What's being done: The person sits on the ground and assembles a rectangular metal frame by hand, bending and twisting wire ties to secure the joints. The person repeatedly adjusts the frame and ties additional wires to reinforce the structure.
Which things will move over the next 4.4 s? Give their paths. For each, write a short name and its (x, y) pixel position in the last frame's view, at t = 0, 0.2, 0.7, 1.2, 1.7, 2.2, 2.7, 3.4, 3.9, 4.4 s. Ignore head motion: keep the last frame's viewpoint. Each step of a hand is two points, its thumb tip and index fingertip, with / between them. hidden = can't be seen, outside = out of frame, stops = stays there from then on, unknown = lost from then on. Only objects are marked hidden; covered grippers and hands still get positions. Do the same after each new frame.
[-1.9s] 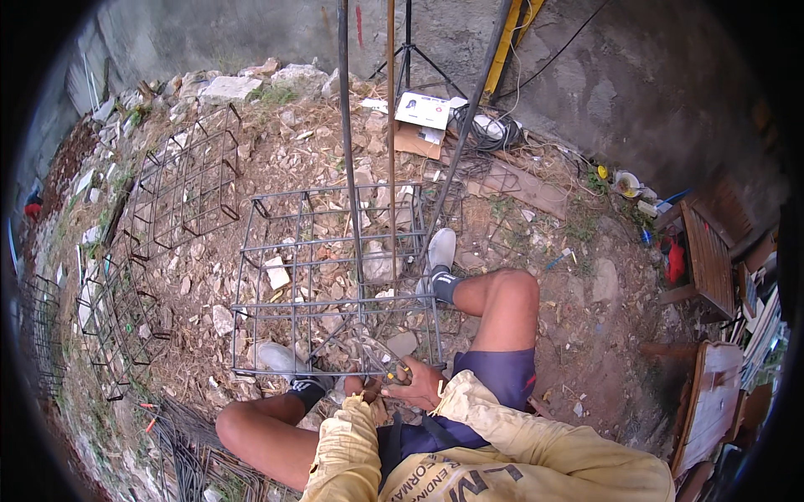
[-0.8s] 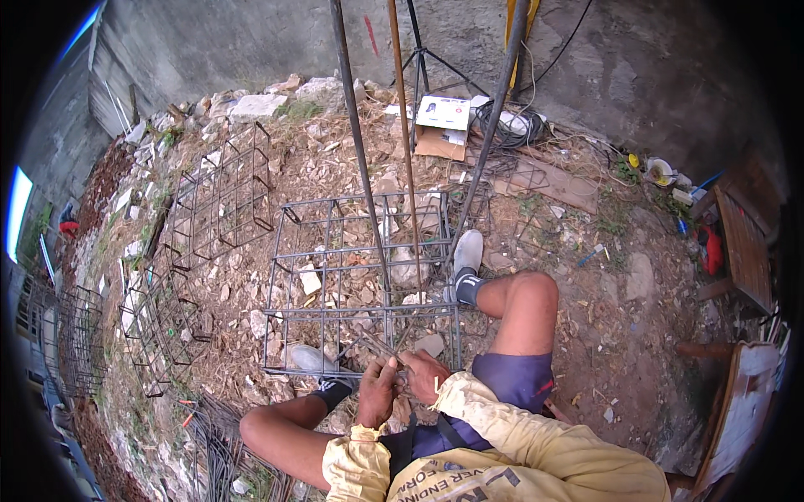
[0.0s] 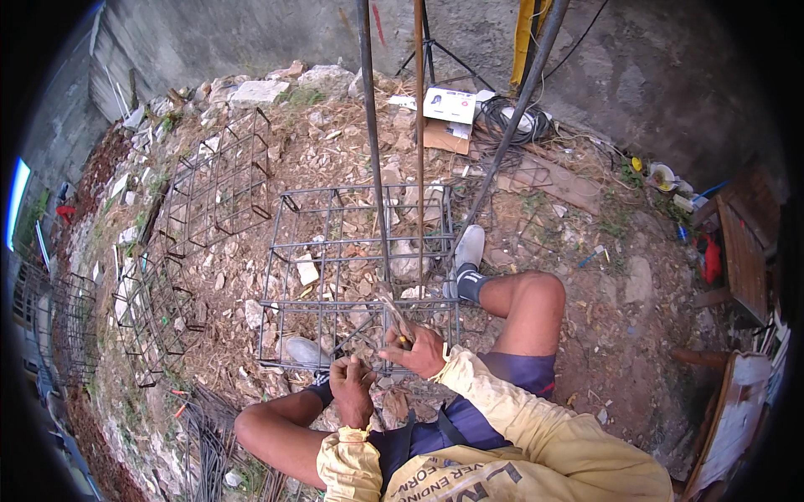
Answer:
rectangular rebar cage with long rods: (358, 279) (359, 278) (357, 278) (352, 281) (346, 292) (345, 283) (337, 282) (332, 244) (341, 240) (339, 222)
metal tying pliers: (397, 321) (371, 368) (391, 366) (394, 375) (445, 330) (438, 354) (454, 299) (452, 192) (460, 321) (424, 344)
left hand: (351, 358)/(351, 363) (358, 358)/(357, 356) (342, 368)/(349, 362) (335, 372)/(348, 371) (351, 368)/(367, 369) (339, 350)/(354, 351) (327, 297)/(344, 299) (357, 290)/(352, 286) (362, 280)/(356, 282) (358, 253)/(354, 254)
right hand: (387, 354)/(395, 338) (374, 375)/(380, 355) (379, 384)/(381, 379) (381, 389)/(385, 388) (428, 347)/(430, 347) (424, 359)/(425, 361) (437, 296)/(433, 296) (434, 189)/(435, 189) (440, 323)/(438, 320) (411, 333)/(410, 333)

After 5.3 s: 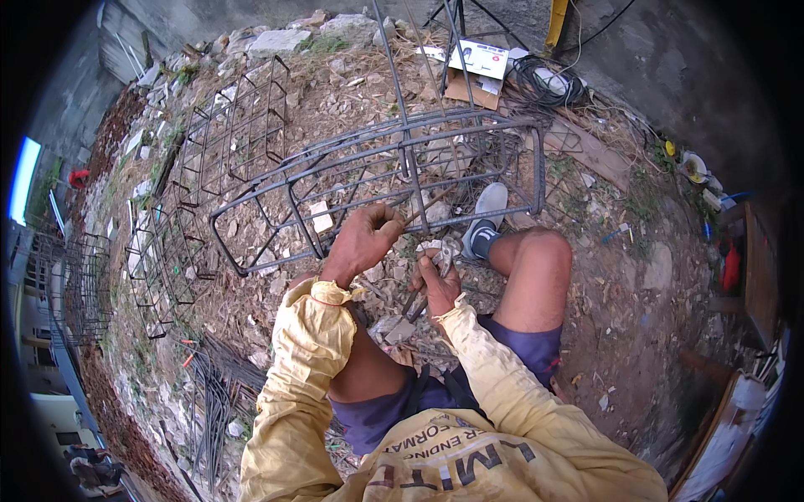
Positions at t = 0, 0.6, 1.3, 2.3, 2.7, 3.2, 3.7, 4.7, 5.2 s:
metal tying pliers: (428, 270) (446, 256) (438, 263) (436, 263) (433, 264) (430, 267) (432, 267) (432, 270) (441, 273)
left hand: (398, 226)/(396, 228) (406, 238)/(410, 213) (402, 260)/(400, 251) (416, 246)/(407, 237) (413, 236)/(408, 237) (404, 231)/(397, 241) (396, 228)/(387, 220) (397, 254)/(401, 262) (406, 251)/(415, 258)

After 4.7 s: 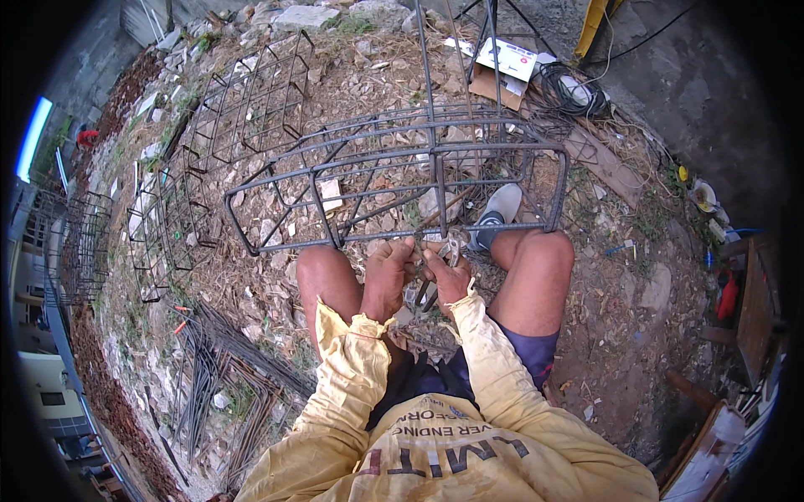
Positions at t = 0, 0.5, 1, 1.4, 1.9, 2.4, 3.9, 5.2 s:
metal tying pliers: (441, 260) (449, 264) (455, 258) (452, 253) (408, 289) (438, 328) (457, 276) (438, 291)
left hand: (409, 240)/(412, 248) (419, 237)/(426, 246) (421, 240)/(420, 251) (412, 242)/(410, 250) (422, 245)/(417, 242) (416, 241)/(415, 229) (421, 235)/(423, 223) (415, 239)/(422, 228)
right hand: (428, 252)/(425, 246) (428, 258)/(428, 252) (432, 248)/(433, 249) (435, 240)/(430, 245) (425, 246)/(415, 253) (431, 327)/(430, 322) (448, 320)/(455, 290) (437, 308)/(436, 324)

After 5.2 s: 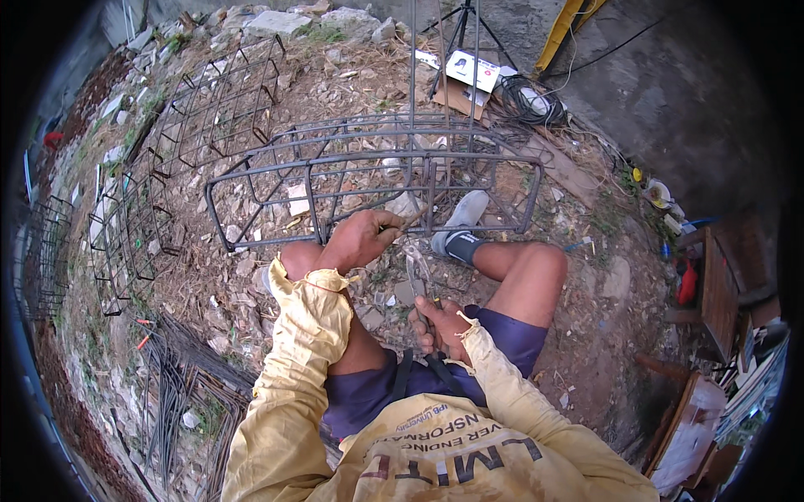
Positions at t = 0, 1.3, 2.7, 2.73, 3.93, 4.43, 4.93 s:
rectangular rebar cage with long rods: (374, 178) (371, 113) (371, 138) (371, 137) (366, 135) stops
metal tying pliers: (418, 284) (451, 173) (448, 221) (449, 221) (408, 224) (430, 218) (415, 239)
left hand: (395, 233)/(399, 224) (402, 129)/(406, 121) (410, 156)/(403, 170) (410, 156)/(403, 169) (406, 156)/(402, 163) stops
right hand: (419, 300)/(417, 316) (470, 199)/(485, 170) (450, 234)/(440, 223) (451, 232)/(440, 223) (376, 236)/(385, 243) (428, 248)/(444, 238) (443, 228)/(412, 261)

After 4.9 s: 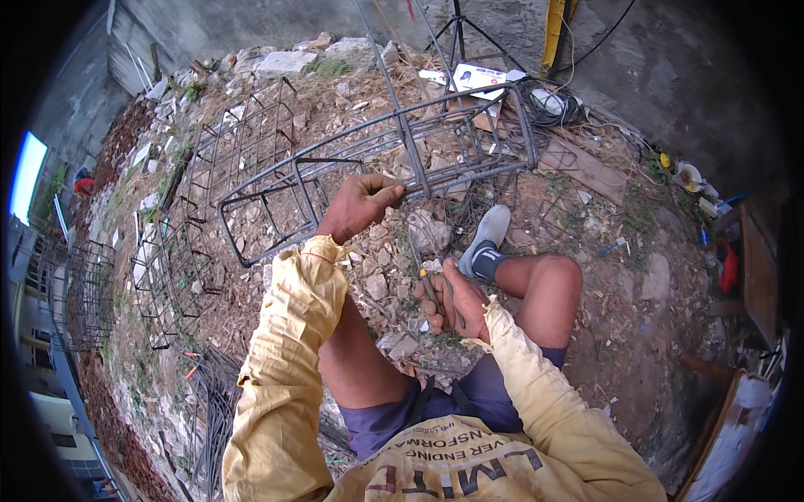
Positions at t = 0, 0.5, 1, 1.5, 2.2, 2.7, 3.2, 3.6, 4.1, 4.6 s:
rectangular rebar cage with long rods: (379, 163) (380, 162) (387, 184) (392, 210) (375, 224) (381, 211) (386, 217) (392, 209) stops
metal tying pliers: (423, 271) (421, 256) (439, 283) (451, 304) (466, 336) hidden hidden hidden (463, 340) (462, 332)
left hand: (400, 189)/(401, 195) (398, 188)/(399, 193) (407, 214)/(407, 217) (416, 242)/(415, 243) (394, 274)/(396, 256) (385, 248)/(388, 242) (381, 263)/(383, 253) (412, 337)/(412, 325) (432, 348)/(432, 341) (385, 282)/(388, 275)
right hand: (450, 258)/(423, 293) (430, 275)/(414, 291) (456, 289)/(432, 314) (463, 310)/(432, 319) (449, 327)/(448, 324) (451, 331)/(452, 328) (446, 305)/(448, 303) (448, 303)/(451, 300) (444, 300)/(446, 298) (406, 288)/(408, 292)

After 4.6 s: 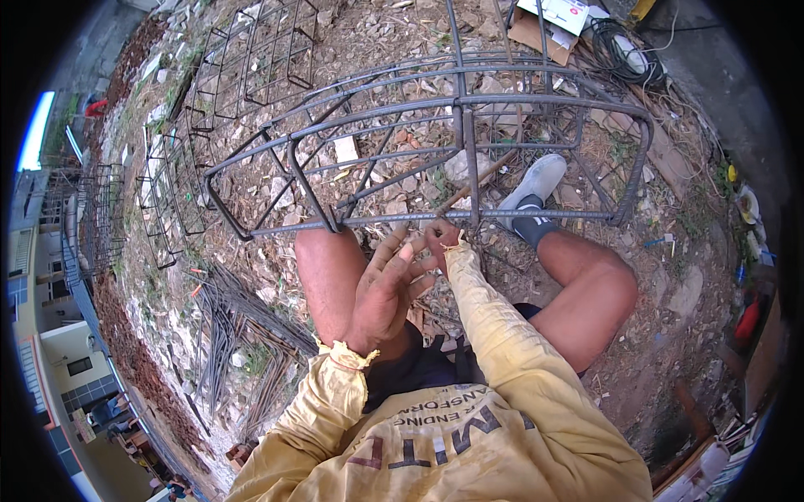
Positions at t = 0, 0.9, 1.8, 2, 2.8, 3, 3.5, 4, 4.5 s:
rectangular rebar cage with long rods: (430, 144) (432, 138) (444, 137) (442, 135) (437, 139) stops
thin tie wire: (430, 233) (628, 323) (494, 200) (482, 193) (475, 156) (464, 169) (483, 184) (488, 179) (492, 179)
left hand: (402, 254)/(408, 237) (422, 211)/(421, 204) (447, 190)/(452, 176) (445, 177)/(450, 165) (462, 178)/(457, 151) (471, 188)/(462, 164) (467, 204)/(466, 196) (472, 186)/(472, 180) (473, 188)/(474, 183)
right hand: (430, 232)/(432, 234) (711, 353)/(699, 330) (509, 208)/(509, 201) (499, 203)/(501, 196) (491, 171)/(487, 162) (486, 177)/(475, 163) (501, 183)/(498, 176) (505, 179)/(499, 172) (509, 180)/(506, 176)

